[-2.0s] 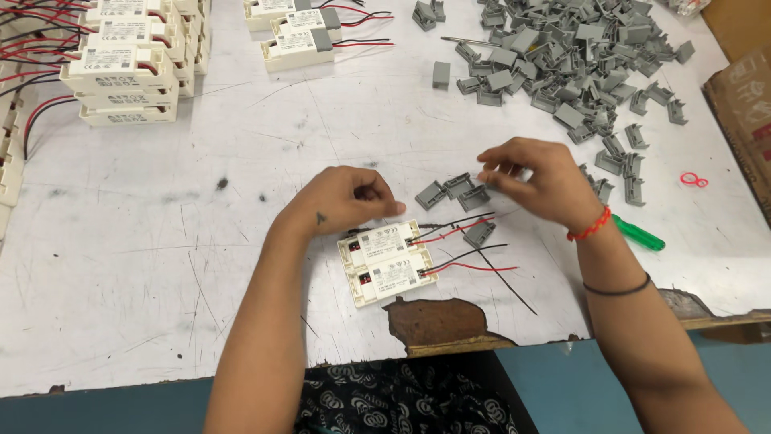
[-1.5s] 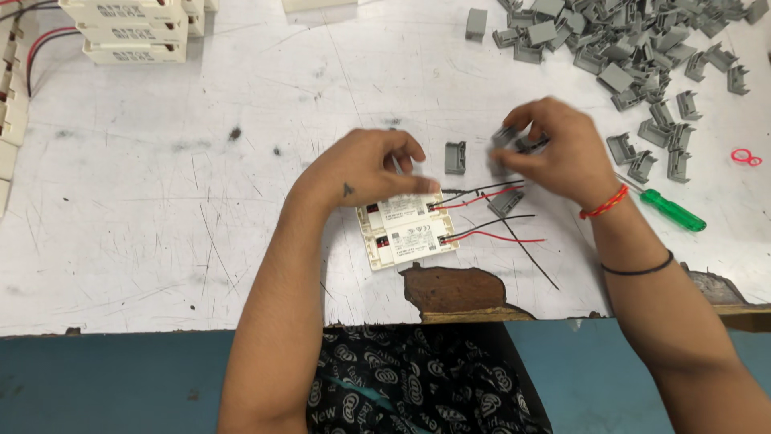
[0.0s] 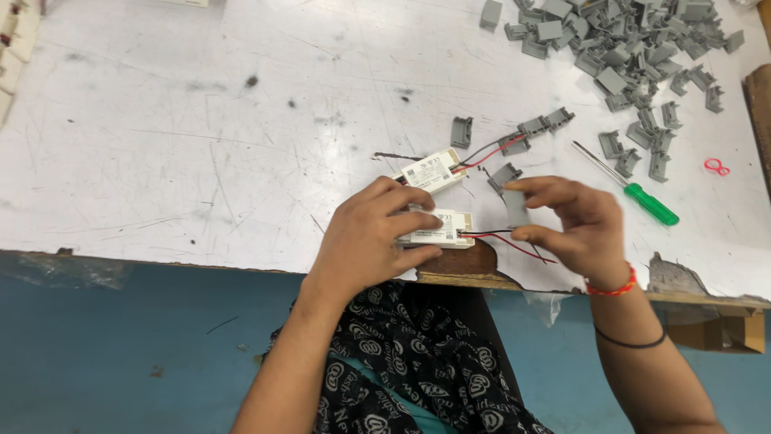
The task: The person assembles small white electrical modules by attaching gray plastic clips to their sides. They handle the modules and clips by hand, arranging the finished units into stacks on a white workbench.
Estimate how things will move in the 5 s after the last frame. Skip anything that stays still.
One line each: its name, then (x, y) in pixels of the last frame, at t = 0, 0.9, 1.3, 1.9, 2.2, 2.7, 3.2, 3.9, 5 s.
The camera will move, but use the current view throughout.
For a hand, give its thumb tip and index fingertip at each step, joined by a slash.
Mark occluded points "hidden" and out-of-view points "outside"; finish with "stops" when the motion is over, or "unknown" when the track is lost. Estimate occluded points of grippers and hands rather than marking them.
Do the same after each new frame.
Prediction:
white module with red and black wires: (431, 228) (427, 223) (431, 223) (450, 221) (452, 220) (445, 217) (452, 212) (453, 205) (457, 212)
gray plastic clip: (516, 207) (468, 219) (472, 219) (476, 216) (479, 215) (482, 212) (475, 218) (477, 204) (482, 194)
left hand: (436, 252)/(434, 226) (440, 249)/(442, 217) (445, 246)/(444, 216) (476, 236)/(467, 201) (478, 237)/(467, 202) (452, 228)/(456, 186) (472, 231)/(460, 189) (465, 202)/(458, 178) (460, 222)/(457, 196)
right hand: (515, 239)/(530, 206) (471, 249)/(470, 223) (468, 264)/(470, 223) (472, 234)/(478, 202) (472, 233)/(479, 204) (486, 247)/(488, 194) (467, 227)/(476, 197) (465, 243)/(478, 191) (478, 221)/(488, 186)

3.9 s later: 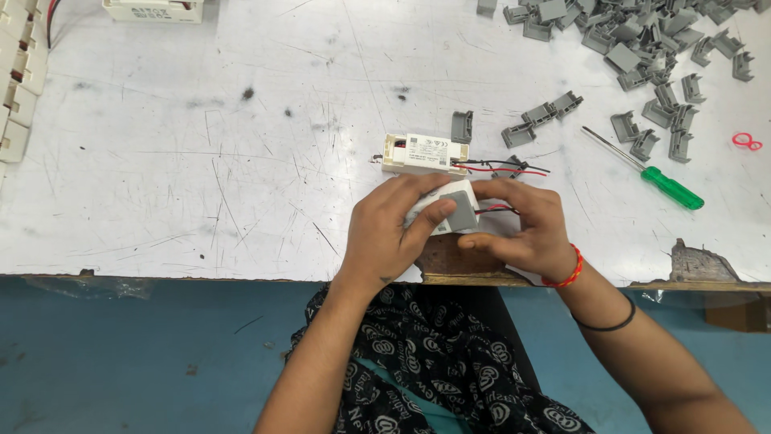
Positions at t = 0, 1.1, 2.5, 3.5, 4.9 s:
white module with red and black wires: (441, 209) (447, 214) (452, 238) outside outside
white module with red and black wires: (425, 154) (425, 154) (425, 154) (425, 154) (437, 142)
gray plastic clip: (459, 210) (466, 198) (470, 228) outside outside
gray plastic clip: (461, 125) (461, 125) (461, 125) (461, 125) (520, 94)
left hand: (453, 204)/(446, 179) (451, 223)/(449, 196) (469, 246)/(454, 214) (369, 7)/outside (461, 173)/(442, 131)
right hand: (459, 244)/(468, 191) (472, 220)/(477, 186) (467, 241)/(468, 216) (480, 203)/(495, 184) (495, 96)/(515, 86)

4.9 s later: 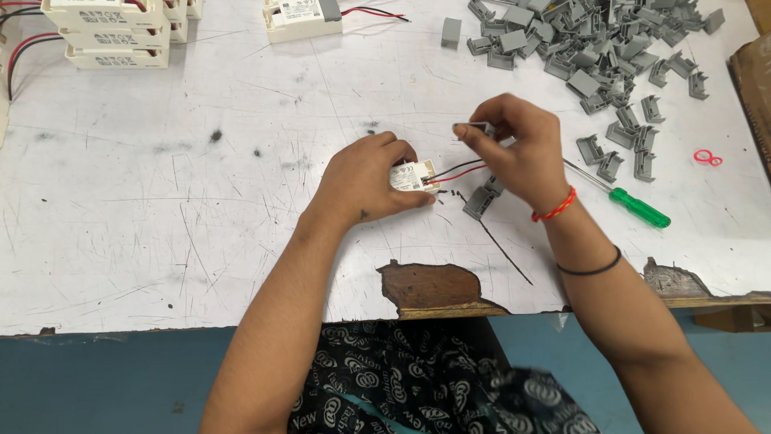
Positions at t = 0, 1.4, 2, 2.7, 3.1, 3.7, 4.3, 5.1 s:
white module with red and black wires: (405, 177) (404, 178) (411, 171) (413, 166) (414, 159) (420, 172) (422, 178) (420, 180)
gray plastic clip: (479, 129) (430, 173) (435, 152) (432, 152) (440, 153) (445, 178) (445, 186) (444, 187)
left hand: (429, 207)/(409, 166) (424, 209)/(410, 167) (435, 195)/(423, 146) (434, 186)/(419, 141) (430, 183)/(414, 135) (445, 200)/(424, 161) (443, 196)/(425, 166) (444, 196)/(427, 172)
right hand: (455, 133)/(473, 123) (437, 201)/(441, 175) (441, 183)/(434, 146) (445, 169)/(436, 145) (437, 184)/(438, 128) (440, 194)/(438, 161) (435, 200)/(445, 168) (436, 198)/(445, 176)

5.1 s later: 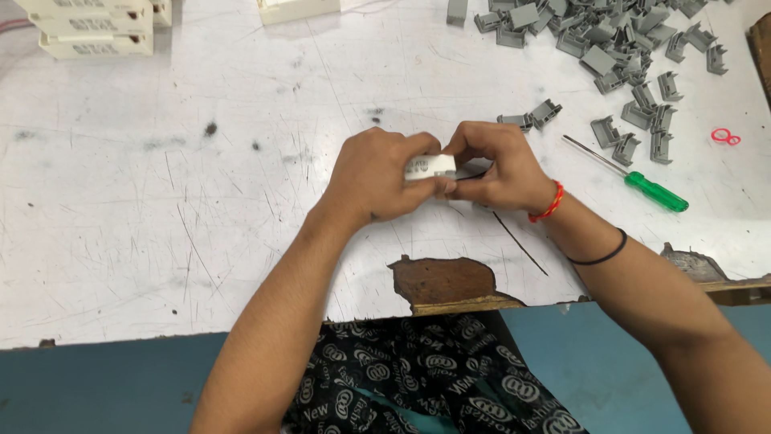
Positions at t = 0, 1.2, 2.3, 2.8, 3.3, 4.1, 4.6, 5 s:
gray plastic clip: (447, 176) (516, 252) stops
gray plastic clip: hidden (488, 131) (467, 152) (462, 138) (462, 138) (462, 138) (465, 138) (477, 140)
left hand: (448, 186)/(429, 160) (427, 205)/(414, 156) (426, 207)/(417, 157) (426, 207)/(418, 157) (427, 207)/(417, 158) (445, 180)/(420, 143) (428, 191)/(416, 147) (428, 193)/(413, 147)
right hand: (439, 189)/(448, 165) (463, 135)/(458, 126) (465, 159)/(463, 137) (462, 181)/(453, 169) (467, 184)/(457, 178) (466, 162)/(459, 153) (478, 145)/(462, 131) (471, 159)/(464, 126)

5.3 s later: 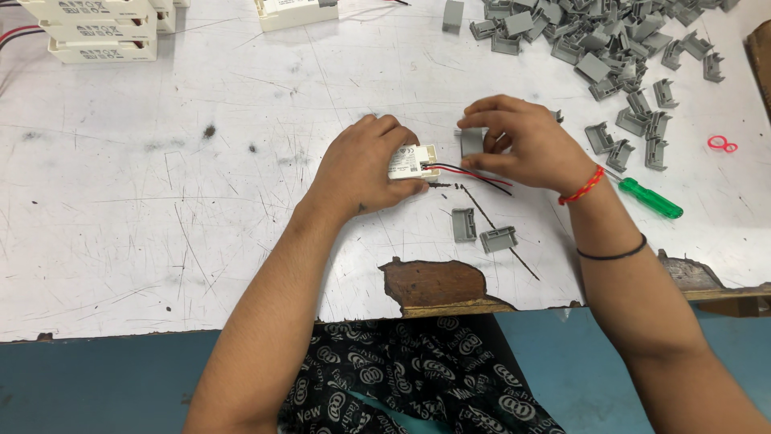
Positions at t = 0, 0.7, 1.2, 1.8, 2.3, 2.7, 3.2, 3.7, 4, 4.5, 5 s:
white module with red and black wires: (405, 162) (405, 161) (403, 159) (403, 161) (404, 158) (409, 173) (411, 179) (415, 173) (417, 172) (419, 160) (427, 171)
gray plastic clip: (464, 224) (464, 224) (464, 224) (464, 224) (474, 225) (554, 171) stops
gray plastic clip: (472, 142) (434, 156) (425, 156) (424, 159) (421, 161) (425, 177) (427, 182) (437, 175) (439, 169) (444, 159) (449, 178)
left hand: (423, 195)/(410, 150) (423, 194)/(410, 143) (424, 193)/(410, 142) (424, 195)/(410, 145) (419, 189)/(408, 144) (407, 198)/(411, 148) (411, 203)/(410, 159) (417, 200)/(414, 155) (418, 200)/(418, 155) (422, 188)/(428, 141) (441, 191)/(437, 159)
right hand: (465, 164)/(461, 129) (438, 183)/(436, 158) (437, 180)/(431, 158) (441, 181)/(438, 164) (478, 288)/(474, 226) (674, 124)/(579, 47) (648, 47)/outside (586, 60)/outside (464, 108)/(425, 50) (444, 186)/(451, 150) (437, 193)/(453, 163)

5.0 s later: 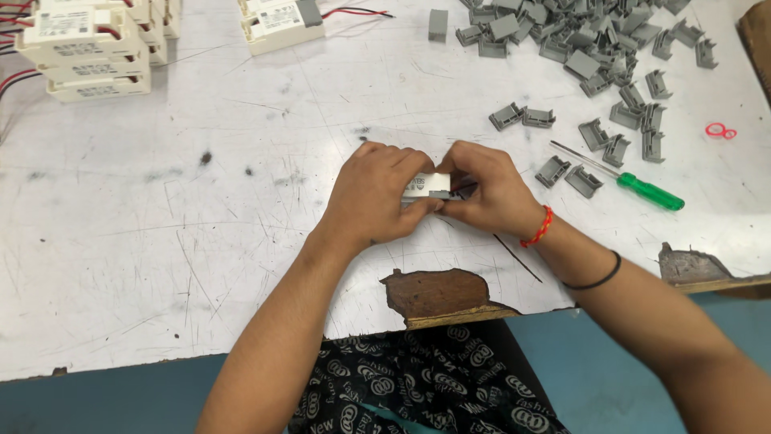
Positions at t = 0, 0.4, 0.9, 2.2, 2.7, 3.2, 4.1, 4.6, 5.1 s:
white module with red and black wires: (420, 186) (411, 176) (409, 187) (401, 167) (411, 177) (414, 178) (347, 139) (302, 31) outside
gray plastic clip: (438, 194) (431, 180) (428, 177) (424, 162) (430, 185) (429, 185) (368, 134) (331, 26) outside
left hand: (436, 205)/(428, 173) (431, 185)/(414, 173) (433, 196)/(415, 171) (415, 195)/(389, 154) (427, 196)/(418, 165) (428, 191)/(421, 167) (357, 167)/(325, 163) (321, 62)/(300, 65) (334, 69)/(284, 36)
right hand: (433, 206)/(446, 175) (429, 207)/(428, 169) (429, 202)/(433, 170) (445, 181)/(428, 138) (430, 195)/(430, 163) (428, 192)/(436, 165) (433, 167)/(441, 130) (429, 182)/(433, 152) (429, 181)/(430, 156)

